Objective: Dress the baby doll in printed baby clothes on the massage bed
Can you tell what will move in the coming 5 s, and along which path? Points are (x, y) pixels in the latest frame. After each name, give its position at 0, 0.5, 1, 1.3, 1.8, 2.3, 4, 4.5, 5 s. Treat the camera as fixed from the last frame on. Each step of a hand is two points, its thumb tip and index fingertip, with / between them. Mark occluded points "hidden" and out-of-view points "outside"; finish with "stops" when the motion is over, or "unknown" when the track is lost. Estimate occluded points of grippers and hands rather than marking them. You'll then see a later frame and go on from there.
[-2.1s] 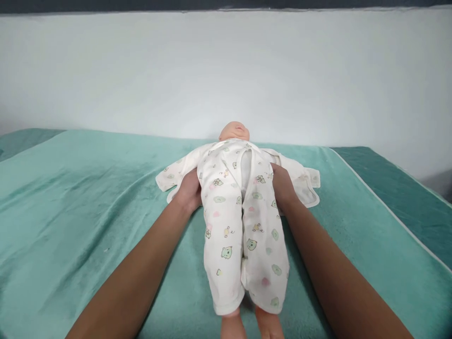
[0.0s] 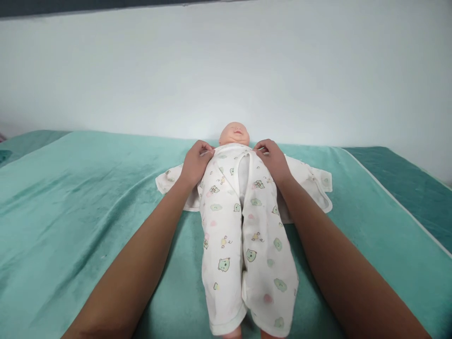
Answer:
white printed baby pants: (243, 229) (240, 219) (241, 238) (241, 237) (238, 238) (237, 251) (237, 251) (236, 230) (242, 242)
left hand: (213, 151)/(214, 151) (206, 175)/(213, 160) (208, 268)/(205, 265) (212, 321)/(211, 302) (197, 331)/(199, 333) outside (205, 215)/(211, 197) (220, 207)/(221, 207) (215, 204)/(213, 205)
right hand: (255, 149)/(253, 150) (260, 177)/(255, 156) (273, 263)/(268, 260) (250, 322)/(243, 310) (234, 317)/(229, 328) outside (266, 217)/(253, 209) (255, 213)/(250, 210) (253, 223)/(246, 215)

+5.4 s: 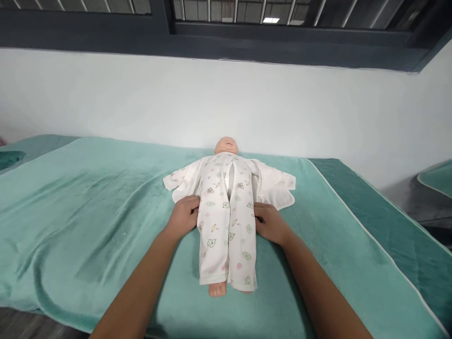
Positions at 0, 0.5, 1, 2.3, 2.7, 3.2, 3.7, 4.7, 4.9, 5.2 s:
white printed baby shirt: (228, 178) (227, 181) (224, 182) (229, 185) stops
left hand: (197, 208)/(197, 217) (181, 187)/(174, 185) (176, 181)/(175, 187) (225, 155)/(233, 149) (227, 153)/(230, 154) (226, 154)/(227, 155) (229, 150)/(229, 151) (225, 157)/(227, 155) (225, 157)/(229, 162) (220, 162)/(229, 156)
right hand: (251, 217)/(247, 225) (282, 193)/(290, 194) (249, 174)/(254, 182) (240, 162)/(236, 158) (233, 159)/(234, 160) (233, 156)/(234, 161) (233, 149)/(231, 153) (227, 162)/(228, 155) (228, 170)/(228, 161) (228, 174)/(227, 159)

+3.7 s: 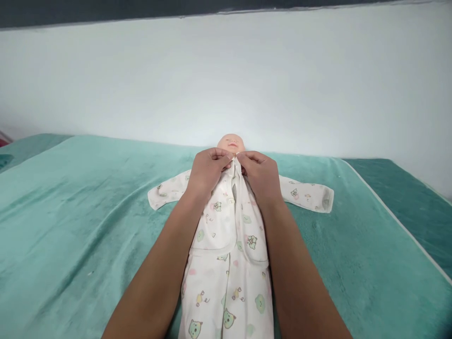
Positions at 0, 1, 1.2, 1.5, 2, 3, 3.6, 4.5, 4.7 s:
left hand: (233, 156)/(233, 158) (228, 166)/(231, 162) (228, 166)/(233, 172) (220, 172)/(234, 163) (220, 170)/(231, 161) (229, 178)/(230, 179) (230, 173)/(231, 176) (229, 175)/(230, 174) (232, 177)/(230, 172)
right hand: (239, 155)/(236, 160) (229, 176)/(231, 163) (230, 189)/(231, 173) (230, 194)/(230, 171) (228, 187)/(227, 169) (238, 185)/(239, 188) (237, 176)/(236, 180) (231, 185)/(230, 178) (232, 188)/(228, 178)

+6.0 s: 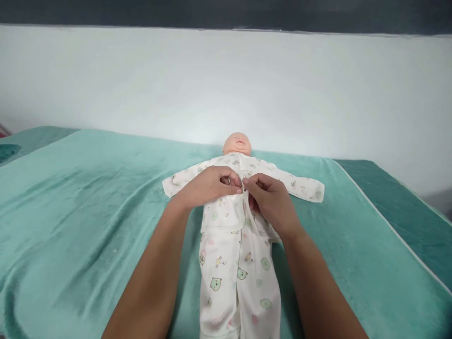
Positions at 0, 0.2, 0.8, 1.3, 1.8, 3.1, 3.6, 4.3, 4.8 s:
left hand: (243, 189)/(240, 191) (243, 188)/(239, 192) (243, 188)/(241, 187) (239, 190)/(241, 185) (235, 191)/(239, 183) (204, 175)/(205, 163) (172, 190)/(167, 179) (173, 175)/(167, 169) (158, 170)/(154, 165)
right hand: (244, 178)/(251, 194) (245, 177)/(251, 193) (246, 176)/(250, 187) (246, 177)/(248, 188) (245, 187)/(247, 186) (267, 175)/(262, 165) (312, 192)/(315, 188) (310, 190)/(313, 185) (321, 192)/(327, 179)

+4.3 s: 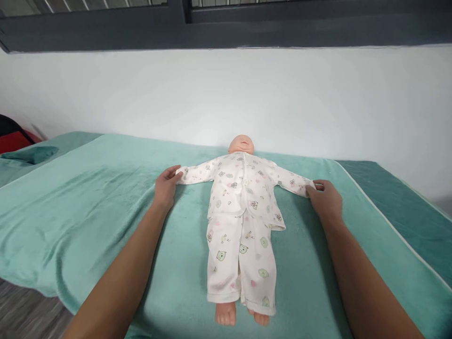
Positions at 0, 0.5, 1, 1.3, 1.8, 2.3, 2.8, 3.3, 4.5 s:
left hand: (184, 171)/(180, 166) (171, 167)/(168, 163) (172, 170)/(170, 163) (172, 175)/(173, 169) (165, 185)/(169, 177) (209, 217)/(211, 207) (201, 212)/(202, 216) (205, 296)/(212, 275) (227, 321)/(239, 307)
right hand: (309, 187)/(312, 182) (320, 188)/(325, 177) (324, 190)/(327, 181) (312, 182)/(317, 170) (300, 195)/(300, 187) (274, 229)/(268, 221) (280, 229)/(282, 231) (252, 320)/(240, 298) (262, 313)/(269, 304)

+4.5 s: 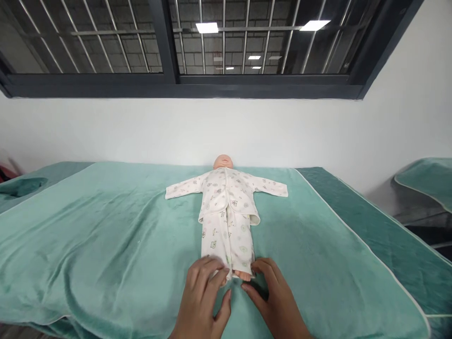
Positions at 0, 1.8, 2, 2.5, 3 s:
left hand: (222, 285)/(229, 268) (207, 268)/(213, 274) (195, 223)/(196, 216) (222, 218)/(230, 212) (198, 197)/(201, 195)
right hand: (247, 278)/(250, 268) (260, 269)/(259, 269) (264, 222)/(262, 221) (240, 210)/(235, 211) (250, 196)/(250, 205)

